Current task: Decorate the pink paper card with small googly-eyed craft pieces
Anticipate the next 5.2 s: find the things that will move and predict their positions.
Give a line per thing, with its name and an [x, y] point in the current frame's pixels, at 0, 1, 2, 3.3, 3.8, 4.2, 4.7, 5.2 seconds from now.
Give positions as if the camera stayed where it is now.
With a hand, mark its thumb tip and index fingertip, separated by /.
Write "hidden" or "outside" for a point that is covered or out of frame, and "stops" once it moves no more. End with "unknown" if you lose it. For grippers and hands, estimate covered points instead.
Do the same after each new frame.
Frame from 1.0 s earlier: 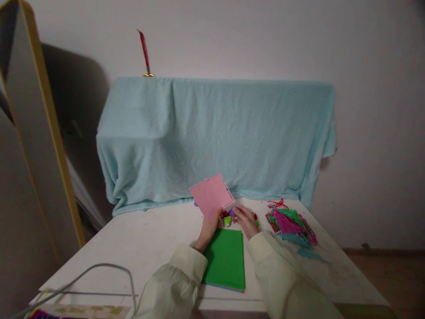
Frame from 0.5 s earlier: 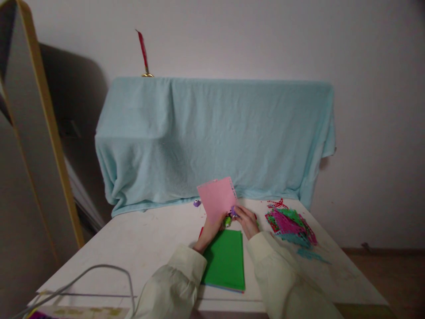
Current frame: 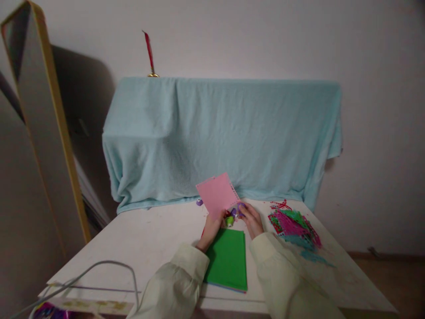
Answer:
pink paper card: [217, 194] [224, 196] stops
left hand: [222, 209]/[226, 213] [227, 211]/[228, 218] [226, 212]/[226, 222] [226, 212]/[227, 219] [227, 213]/[228, 218] [228, 214]/[228, 219] [228, 215]/[228, 221] [228, 214]/[228, 223]
right hand: [242, 208]/[240, 203] [232, 215]/[233, 210] stops

